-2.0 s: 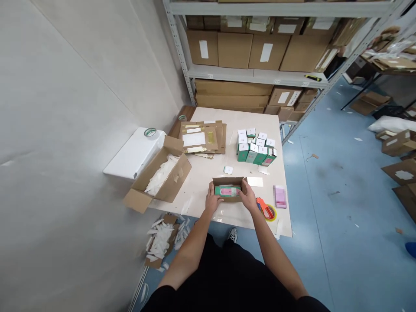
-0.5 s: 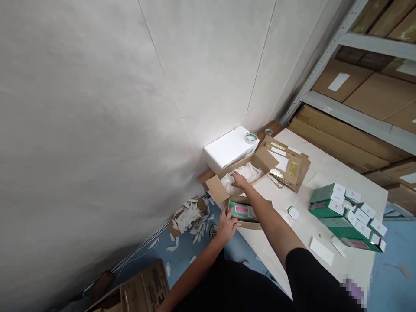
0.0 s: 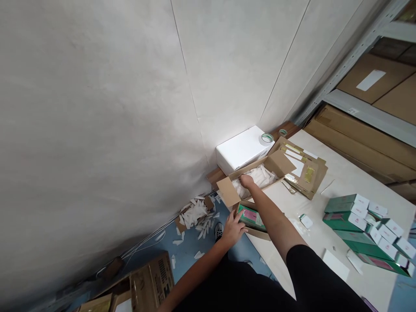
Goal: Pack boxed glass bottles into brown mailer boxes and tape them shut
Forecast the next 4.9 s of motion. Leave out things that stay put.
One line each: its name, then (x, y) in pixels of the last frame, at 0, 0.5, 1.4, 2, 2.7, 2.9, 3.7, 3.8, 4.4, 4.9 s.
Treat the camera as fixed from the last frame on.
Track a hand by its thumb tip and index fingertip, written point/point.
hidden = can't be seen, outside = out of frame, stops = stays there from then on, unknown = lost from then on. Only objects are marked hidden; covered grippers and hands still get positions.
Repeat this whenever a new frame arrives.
small brown mailer box: (252, 219) (250, 218) (277, 226) (294, 231) (284, 233) (289, 237) (284, 231) (285, 229) (289, 231) (283, 224)
green and pink bottle carton: (251, 217) (251, 218) (288, 236) (298, 234) (288, 225) (289, 224) hidden hidden hidden hidden
bunch of white packing strips: (242, 186) (243, 189) (315, 208) (317, 244) (299, 236) (302, 236) (295, 232) (296, 232) (301, 234) hidden
left hand: (246, 230)/(246, 229) (247, 231)/(246, 231) (279, 245)/(276, 245) (293, 243)/(291, 242) (278, 218)/(275, 209) (284, 222)/(285, 214) (279, 242)/(287, 229) (286, 240)/(288, 228) (294, 230)/(305, 221) (281, 241)/(290, 227)
right hand: (240, 180)/(239, 181) (243, 188)/(242, 189) (314, 215)/(306, 209) (313, 248)/(310, 240) (319, 264)/(331, 266) (312, 263)/(324, 263) (290, 259)/(301, 248) (301, 256)/(305, 251) (309, 252)/(315, 257) (317, 262)/(326, 262)

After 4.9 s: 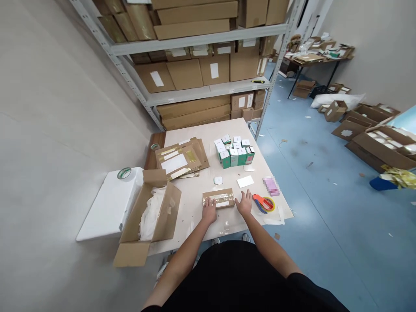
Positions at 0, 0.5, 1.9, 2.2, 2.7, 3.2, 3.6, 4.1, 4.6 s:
small brown mailer box: (219, 198) (224, 200) (227, 202) stops
orange and blue tape dispenser: (263, 204) (264, 201) (232, 198) (232, 198) (232, 198) (233, 199) (235, 199) (236, 199) (226, 200)
left hand: (217, 215)/(215, 200) (224, 219)/(222, 199) (226, 215)/(224, 200) (216, 199)/(219, 193) (224, 198)/(228, 196) (228, 199)/(229, 198) (226, 192)/(228, 193) (214, 191)/(216, 191) (206, 202)/(208, 201)
right hand: (237, 198)/(240, 191) (261, 199)/(262, 200) (233, 205)/(237, 205) (232, 204)/(235, 203) (232, 206)/(236, 205) (235, 208)/(238, 206) (235, 201)/(236, 200) (236, 199)/(238, 199) (222, 200)/(229, 199)

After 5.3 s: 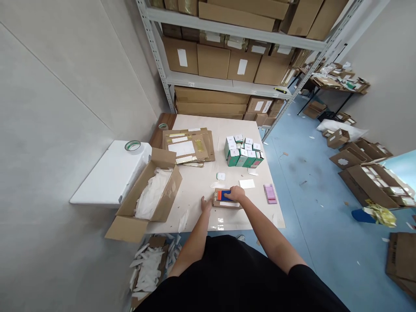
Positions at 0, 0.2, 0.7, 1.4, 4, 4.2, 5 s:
small brown mailer box: (227, 199) (226, 199) (229, 199) (229, 198) (239, 199) stops
orange and blue tape dispenser: (226, 196) (226, 196) (231, 195) (249, 197) (245, 195) (254, 198) (269, 204)
right hand: (225, 195)/(231, 194) (224, 195)/(231, 193) (229, 195)/(236, 192) (248, 196)/(255, 196) (244, 194)/(251, 195) (253, 197)/(260, 199) (270, 202)/(278, 207)

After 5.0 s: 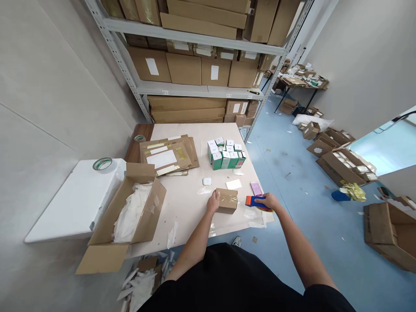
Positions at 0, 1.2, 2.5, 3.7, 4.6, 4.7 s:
small brown mailer box: (226, 200) (219, 205) (228, 204) (204, 203) (217, 199) (217, 198)
orange and blue tape dispenser: (256, 202) (220, 201) (265, 204) (213, 197) (244, 195) (244, 196)
left hand: (218, 191)/(216, 190) (209, 197)/(205, 195) (217, 196)/(213, 193) (202, 193)/(196, 189) (214, 194)/(207, 190) (215, 193)/(207, 189)
right hand: (256, 199)/(264, 203) (219, 201)/(226, 198) (264, 204)/(271, 206) (212, 195)/(220, 195) (243, 194)/(251, 196) (244, 195)/(251, 196)

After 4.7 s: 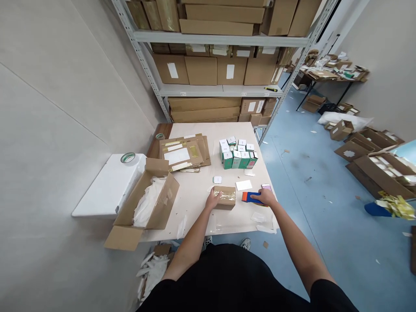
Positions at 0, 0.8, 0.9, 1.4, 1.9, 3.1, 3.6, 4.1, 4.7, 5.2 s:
small brown mailer box: (224, 197) (221, 196) (220, 198) (221, 197) (224, 197) (225, 188) stops
orange and blue tape dispenser: (252, 198) (252, 207) (251, 210) (258, 203) stops
white label sheet: (244, 185) (244, 185) (244, 185) (244, 185) (244, 185) (244, 185) (243, 185) (247, 178) (254, 172) (253, 173)
left hand: (222, 192)/(215, 187) (220, 192)/(214, 187) (220, 192)/(214, 187) (220, 191)/(214, 187) (222, 192)/(216, 187) (234, 192)/(234, 188) (235, 193)/(235, 191) (236, 184)/(237, 182) (246, 171)/(247, 172) (248, 170)/(247, 161)
right hand: (252, 196)/(260, 199) (247, 205)/(250, 205) (250, 207)/(253, 208) (255, 206)/(256, 205) (229, 198)/(230, 194) (248, 185)/(251, 180) (245, 186)/(250, 184) (254, 179)/(257, 182) (261, 175)/(263, 175) (260, 171)/(259, 176)

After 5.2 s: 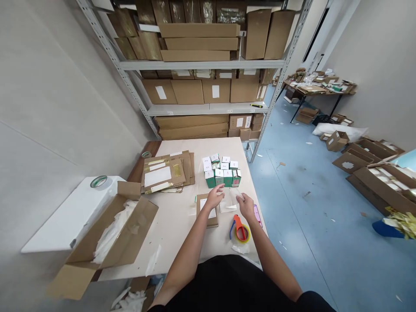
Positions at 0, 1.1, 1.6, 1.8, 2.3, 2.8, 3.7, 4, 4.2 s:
white label sheet: (229, 198) (249, 187) (239, 193) (225, 185) (221, 185) (221, 185) (225, 200) (231, 196) (232, 199)
left hand: (225, 194)/(225, 184) (225, 188)/(225, 187) (233, 197)/(232, 196) (223, 189)/(223, 189) (218, 189)/(217, 188) (218, 189)/(217, 188) (227, 196)/(227, 197) (223, 195)/(230, 193) (233, 205)/(231, 196)
right hand: (237, 196)/(237, 201) (256, 190)/(257, 191) (244, 195)/(244, 193) (236, 196)/(235, 193) (230, 198)/(230, 199) (231, 199)/(231, 199) (229, 202)/(229, 203) (235, 202)/(236, 205) (234, 207)/(233, 209)

